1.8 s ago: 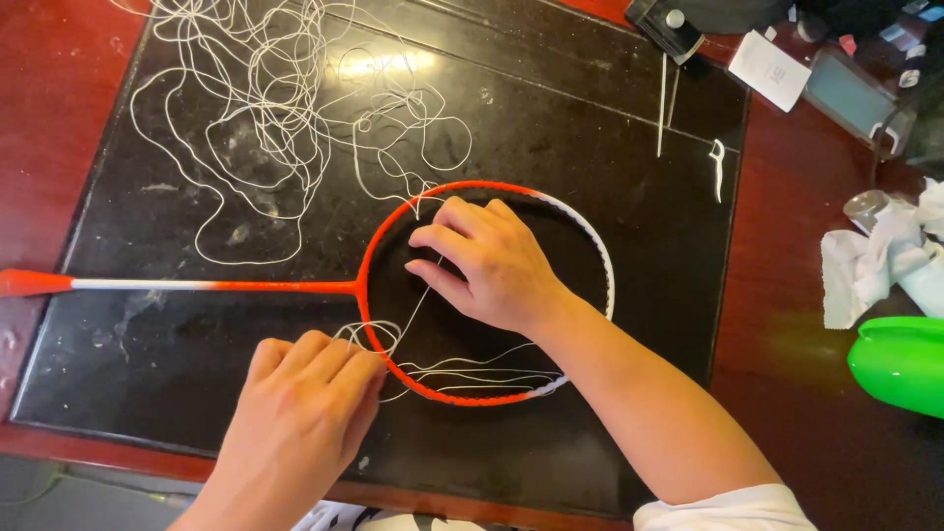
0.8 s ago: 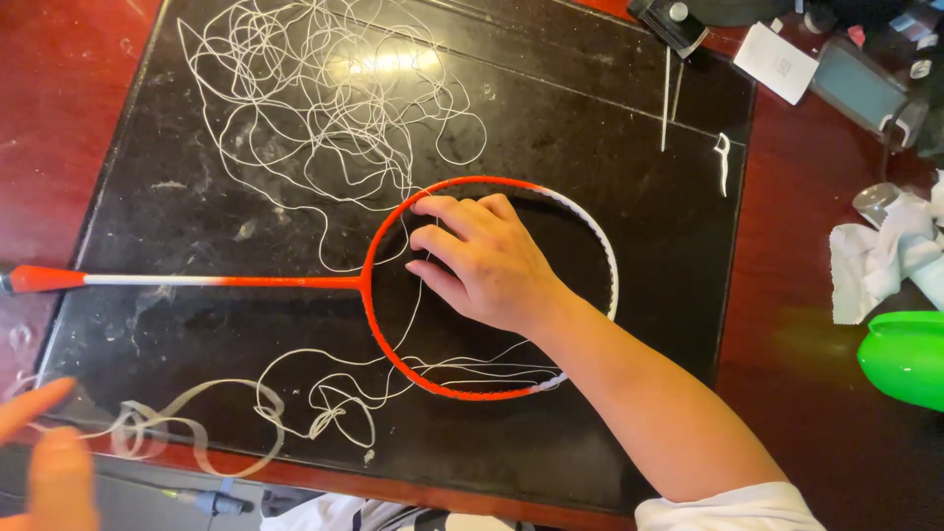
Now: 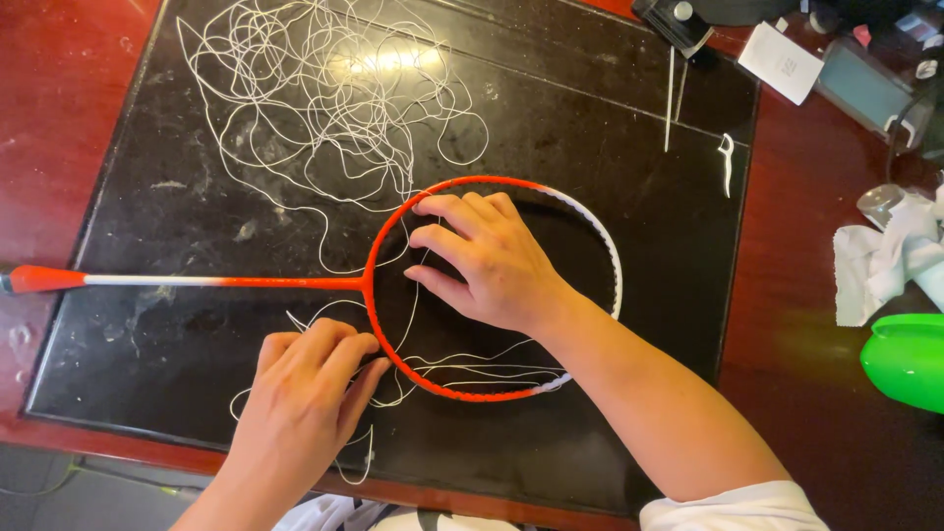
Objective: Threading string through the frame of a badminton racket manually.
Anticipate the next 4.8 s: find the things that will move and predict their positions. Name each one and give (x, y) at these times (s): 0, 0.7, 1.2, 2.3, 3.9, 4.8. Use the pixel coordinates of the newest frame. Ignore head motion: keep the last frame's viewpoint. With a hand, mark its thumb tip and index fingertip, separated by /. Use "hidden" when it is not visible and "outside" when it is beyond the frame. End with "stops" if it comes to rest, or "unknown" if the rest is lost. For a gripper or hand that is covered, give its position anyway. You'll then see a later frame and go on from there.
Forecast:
white racket string: (332, 118) (355, 119) (371, 120) hidden (352, 125) hidden

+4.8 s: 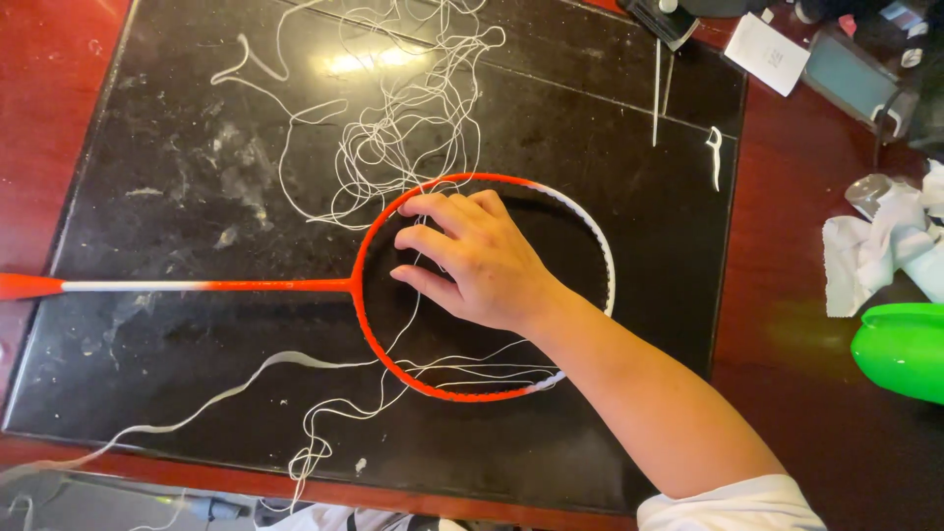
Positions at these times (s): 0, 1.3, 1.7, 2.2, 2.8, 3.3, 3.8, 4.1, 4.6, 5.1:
right hand: (399, 277)/(405, 245) (405, 262)/(407, 251) (399, 287)/(402, 264) (408, 300)/(414, 286) (447, 202)/(452, 199) (439, 216)/(447, 210) (436, 216)/(443, 209) (434, 231)/(438, 210) (412, 314)/(412, 302) (412, 284)/(421, 272)

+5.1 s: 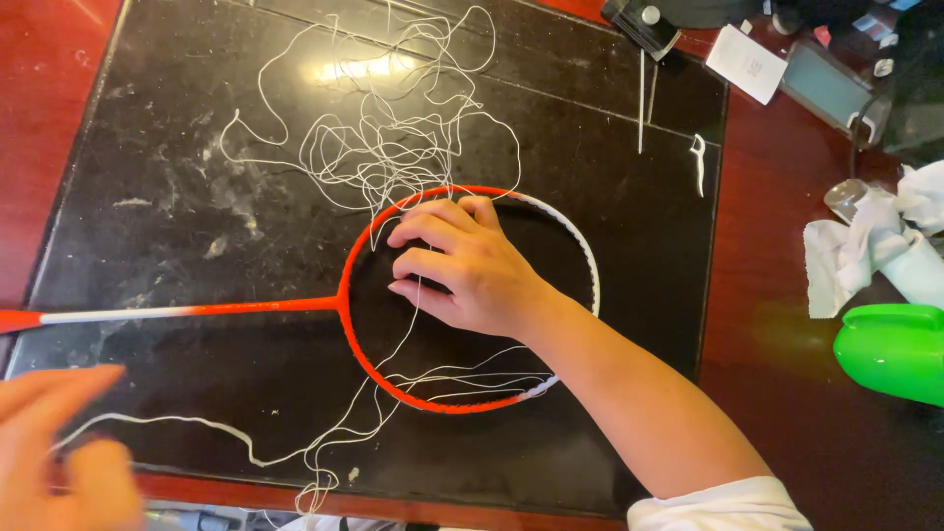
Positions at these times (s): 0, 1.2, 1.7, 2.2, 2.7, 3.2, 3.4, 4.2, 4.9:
white racket string: (398, 165) (404, 166) (421, 153) (421, 162) (427, 177) (425, 213) (421, 217) (455, 167) (441, 198)
left hand: (138, 441)/(138, 421) (95, 429)/(85, 409) (330, 412)/(321, 398) (72, 429)/(60, 444) (239, 416)/(219, 380) (347, 400)/(333, 388) (304, 406)/(297, 384) unknown
right hand: (398, 291)/(407, 279) (398, 288)/(406, 275) (402, 279)/(394, 246) (402, 278)/(394, 229) (426, 335)/(391, 260) (445, 235)/(453, 213) (438, 244)/(446, 228) (476, 184)/(483, 182) (473, 191)/(479, 186)

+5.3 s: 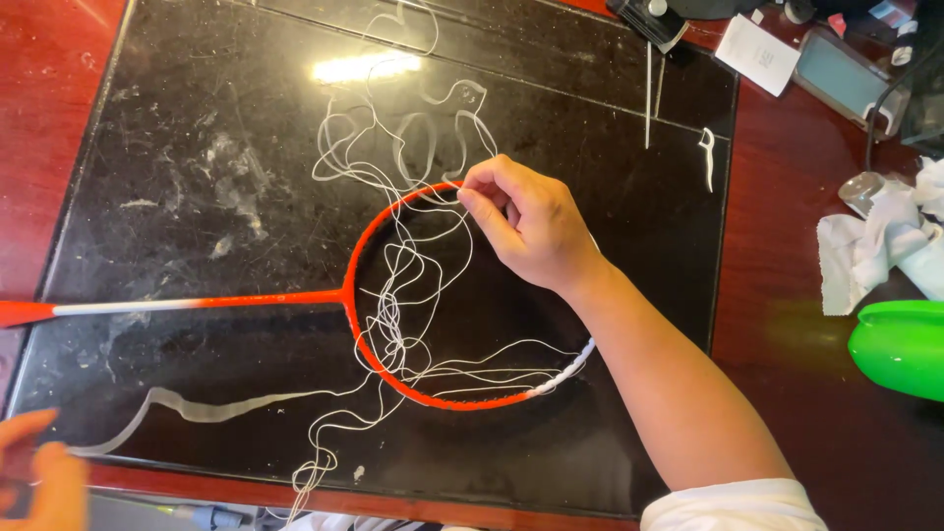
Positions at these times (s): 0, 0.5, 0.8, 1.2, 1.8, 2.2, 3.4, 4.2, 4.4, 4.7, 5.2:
white racket string: (398, 280) (386, 289) (413, 299) (420, 307) (410, 324) (439, 295) (407, 290) (413, 228) (417, 227) (421, 224) (432, 226)
orange and white badminton racket: (348, 295) (347, 296) (347, 296) (347, 296) (347, 296) (347, 296) (345, 297) (359, 270) stops
left hand: (92, 454)/(91, 427) (368, 391)/(357, 381) (364, 388)/(346, 391) (359, 395)/(343, 395) (361, 384)/(346, 384) (357, 393)/(342, 394) (388, 386)/(373, 341) (391, 262)/(404, 255) (392, 263)/(405, 256) (407, 279)/(413, 256) (412, 287)/(414, 259)
right hand: (464, 198)/(471, 191) (410, 326)/(374, 308) (428, 300)/(432, 291) (523, 154)/(519, 162) (415, 332)/(389, 298) (505, 247)/(503, 234) (449, 379)/(447, 360) (443, 294)/(425, 277) (451, 284)/(427, 273) (460, 289)/(469, 276) (456, 276)/(453, 264)

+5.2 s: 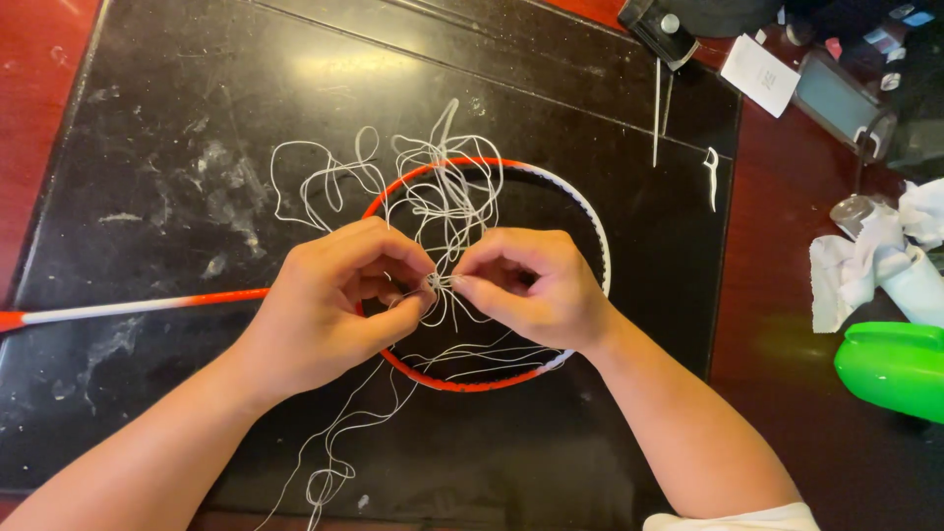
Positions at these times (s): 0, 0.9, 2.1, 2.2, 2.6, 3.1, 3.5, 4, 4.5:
left hand: (420, 303)/(422, 274) (411, 285)/(436, 275) (428, 299)/(435, 270) (424, 297)/(433, 270) (417, 291)/(425, 266) (425, 289)/(427, 264) (420, 284)/(424, 256) (349, 232)/(341, 211) (345, 231)/(326, 196)
right hand: (463, 290)/(460, 278) (478, 275)/(474, 262) (473, 293)/(475, 292) (487, 286)/(491, 291) (534, 267)/(573, 287) (474, 292)/(468, 277) (461, 303)/(462, 274) (455, 297)/(460, 278) (452, 301)/(448, 266)

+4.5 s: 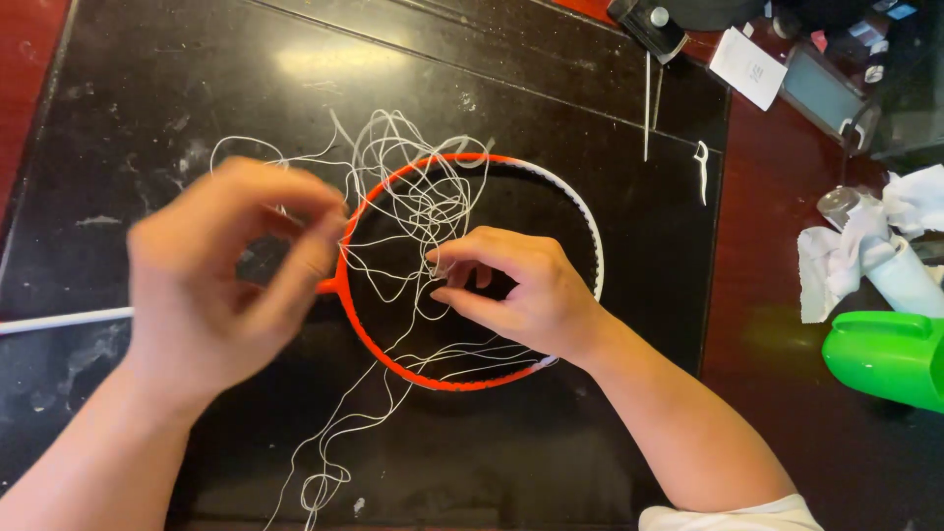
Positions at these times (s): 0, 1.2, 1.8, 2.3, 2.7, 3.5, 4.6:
white racket string: (425, 229) (432, 248) (446, 248) (433, 250) (433, 247) (426, 242) (450, 240)
left hand: (333, 226)/(312, 190) (426, 351)/(410, 319) (396, 350)/(389, 340) (438, 323)/(406, 303) (418, 299)/(416, 294) (410, 293)/(413, 292) (418, 293)/(410, 292)
right hand: (441, 296)/(437, 261) (465, 242)/(467, 227) (509, 200)/(497, 187) (494, 224)/(486, 221) (533, 221)/(544, 192) (507, 287)/(511, 286) (633, 164)/(631, 174)

